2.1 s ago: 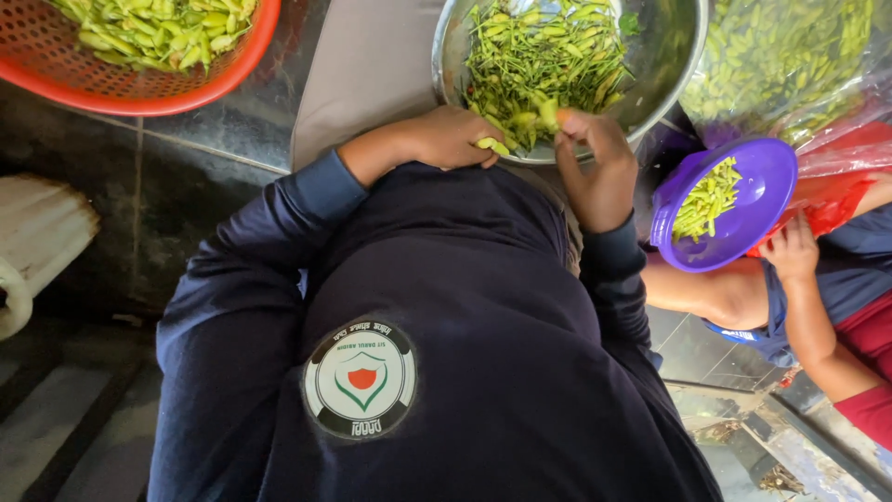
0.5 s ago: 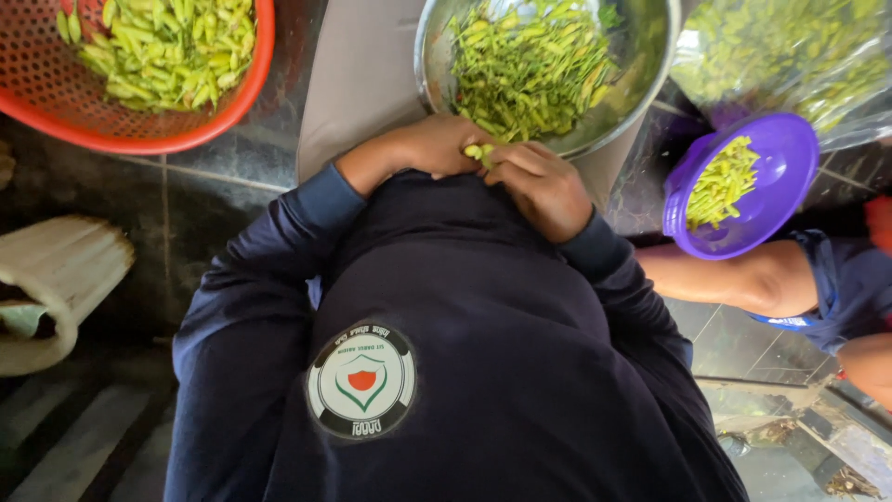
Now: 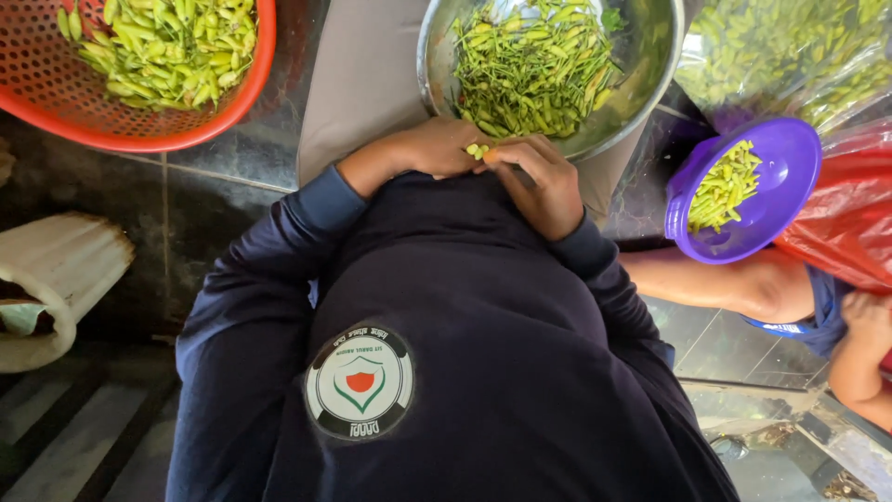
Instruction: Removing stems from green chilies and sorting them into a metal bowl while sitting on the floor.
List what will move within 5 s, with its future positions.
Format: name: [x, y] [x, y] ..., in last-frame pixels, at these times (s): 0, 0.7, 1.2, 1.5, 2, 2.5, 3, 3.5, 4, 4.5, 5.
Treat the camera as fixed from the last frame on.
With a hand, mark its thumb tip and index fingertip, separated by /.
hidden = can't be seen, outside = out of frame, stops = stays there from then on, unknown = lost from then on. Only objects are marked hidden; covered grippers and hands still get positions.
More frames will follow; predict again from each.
green chili: hidden hidden hidden hidden hidden [526, 104] [533, 121] [497, 124] [487, 142] stops
left hand: [479, 163]/[466, 176] [482, 157]/[466, 172] [481, 165]/[452, 180] [478, 166]/[479, 181] [480, 163]/[479, 178] [480, 153]/[484, 170] [482, 153]/[487, 166] [479, 159]/[494, 159] [476, 147]/[478, 169] stops
right hand: [490, 163]/[490, 159] [488, 161]/[502, 113] [474, 166]/[474, 146] unknown

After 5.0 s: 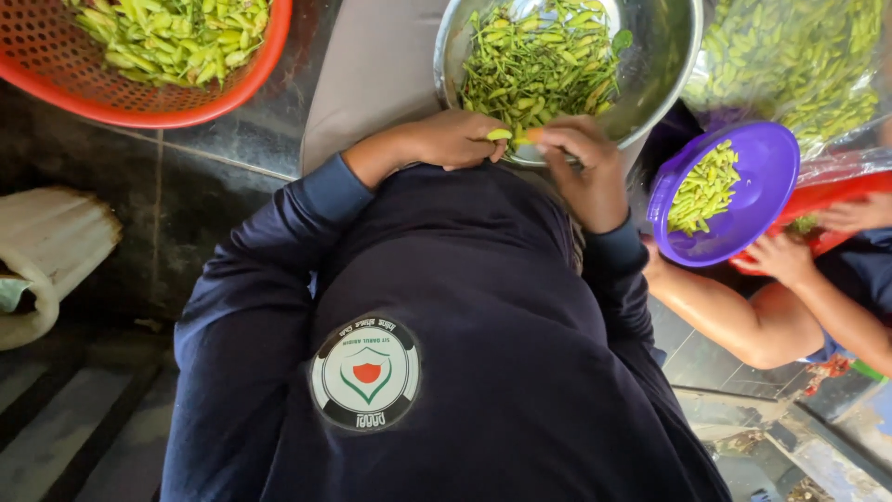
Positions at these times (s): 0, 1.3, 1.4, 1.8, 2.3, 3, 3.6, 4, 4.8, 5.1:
green chili: hidden hidden hidden hidden hidden hidden hidden [500, 121] [465, 125] [465, 111]
left hand: [484, 140]/[490, 164] [487, 147]/[477, 170] [486, 147]/[477, 169] [485, 155]/[480, 169] [485, 146]/[481, 171] [484, 145]/[484, 167] [477, 141]/[477, 159] [472, 134]/[470, 151] [473, 129]/[458, 151] [474, 121]/[463, 141]
right hand: [532, 145]/[532, 137] [504, 145]/[509, 122] [485, 151]/[492, 131] [650, 41]/[659, 28] [541, 126]/[537, 116] [536, 128]/[543, 121] [534, 118]/[540, 105] [515, 134]/[520, 119] [503, 126]/[513, 109] [522, 116]/[531, 91]

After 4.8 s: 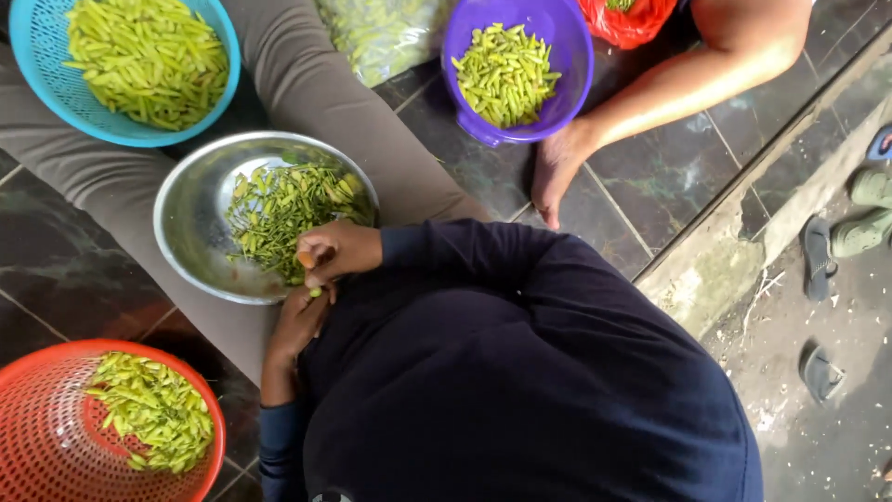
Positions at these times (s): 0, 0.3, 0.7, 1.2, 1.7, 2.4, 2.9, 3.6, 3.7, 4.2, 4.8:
green chili: [315, 291] [304, 287] [297, 297] [283, 309] hidden hidden hidden hidden hidden hidden hidden
green chili: hidden hidden hidden hidden hidden hidden hidden hidden hidden [297, 283] [304, 300]
left hand: [322, 287]/[333, 305] [316, 284]/[328, 297] [313, 299]/[321, 303] [305, 304]/[317, 304] [312, 296]/[327, 289] [307, 312]/[315, 315] [305, 307]/[314, 313] [300, 301]/[317, 305] [301, 302]/[317, 305] [305, 300]/[318, 297] [310, 306]/[321, 318]
right hand: [309, 283]/[306, 265] [307, 267]/[289, 256] [380, 172]/[349, 150] [291, 328]/[270, 311] [213, 222]/[198, 218] [347, 243]/[322, 221] [331, 248]/[304, 239] [332, 252]/[325, 250] [334, 258]/[325, 252] [297, 280]/[285, 274] [306, 295]/[305, 279]

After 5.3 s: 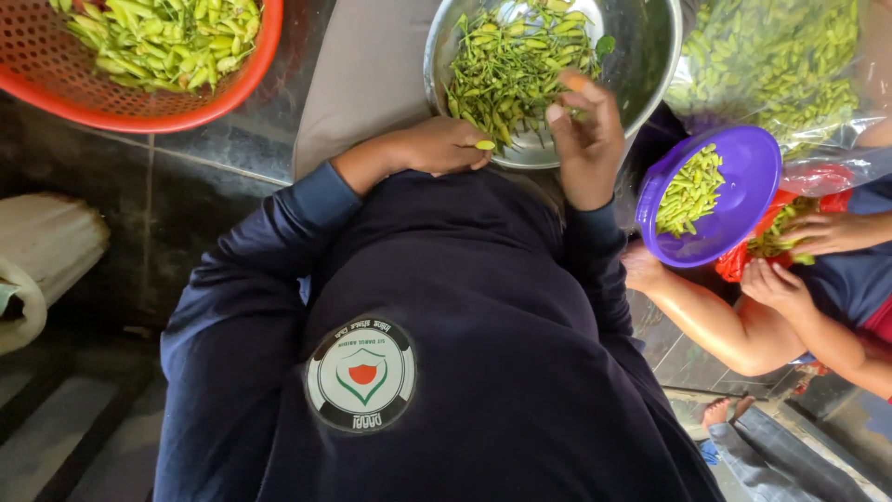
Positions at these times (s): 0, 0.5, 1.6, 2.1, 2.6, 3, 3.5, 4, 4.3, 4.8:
left hand: [477, 158]/[465, 170] [475, 158]/[471, 171] [471, 146]/[478, 162] [475, 138]/[482, 159] [477, 147]/[499, 143] [477, 160]/[470, 173] [479, 161]/[471, 170] [475, 160]/[473, 175] [474, 159]/[474, 175] [479, 154]/[480, 169]
right hand: [541, 117]/[555, 89] [548, 91]/[548, 83] [490, 151]/[492, 135] [490, 134]/[493, 127] [488, 146]/[506, 127] [505, 145]/[526, 119] [498, 143]/[496, 133] [512, 116]/[502, 100] [511, 114]/[506, 97] [498, 148]/[500, 139]

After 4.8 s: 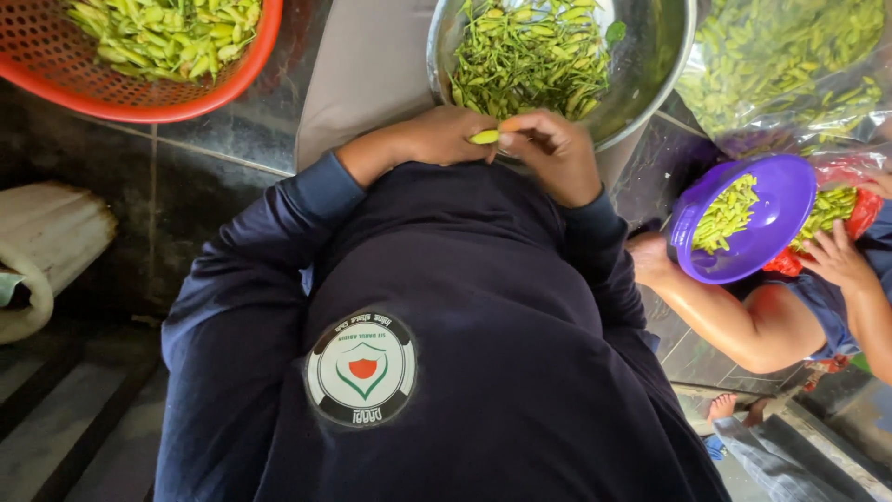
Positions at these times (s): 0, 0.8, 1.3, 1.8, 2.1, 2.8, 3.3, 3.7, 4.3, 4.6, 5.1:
green chili: [485, 137] [485, 137] [486, 135] [487, 140] [486, 143] [488, 137] [533, 80] hidden hidden hidden hidden
plump green chili: hidden hidden hidden hidden hidden hidden hidden hidden hidden [512, 106] [539, 96]
right hand: [506, 136]/[508, 126] [504, 139]/[530, 115] [502, 142]/[522, 122] [505, 142]/[523, 126] [505, 146]/[535, 121] [575, 108]/[577, 91] [564, 96]/[557, 86] [526, 108]/[520, 98] [495, 120]/[495, 88] [499, 119]/[499, 97] [552, 112]/[549, 80]

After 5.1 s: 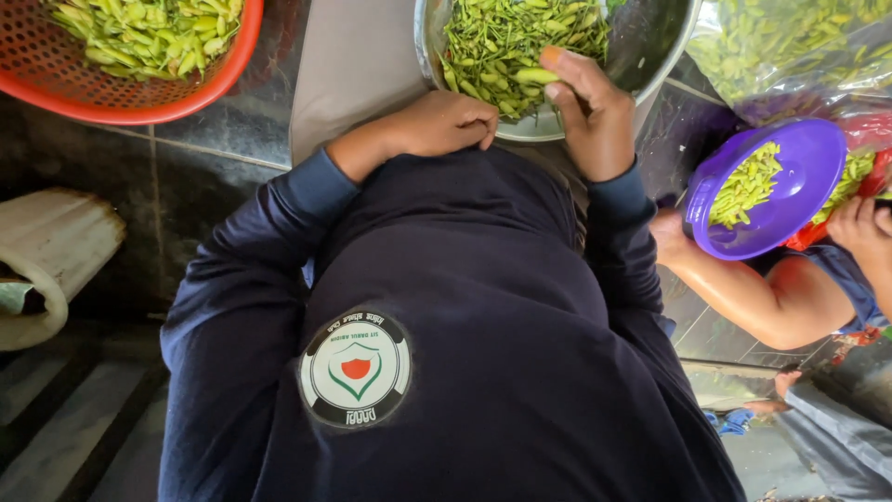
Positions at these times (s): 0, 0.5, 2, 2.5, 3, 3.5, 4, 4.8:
plump green chili: [537, 77] [486, 120] [486, 124] [485, 120] [488, 129] [490, 124] [486, 123] hidden
right hand: [551, 93]/[546, 59] [503, 126]/[505, 110] [520, 131]/[515, 124] [509, 125]/[512, 115] [513, 133]/[534, 121] [546, 108]/[560, 94] [497, 125]/[498, 100] [493, 99]/[488, 79]

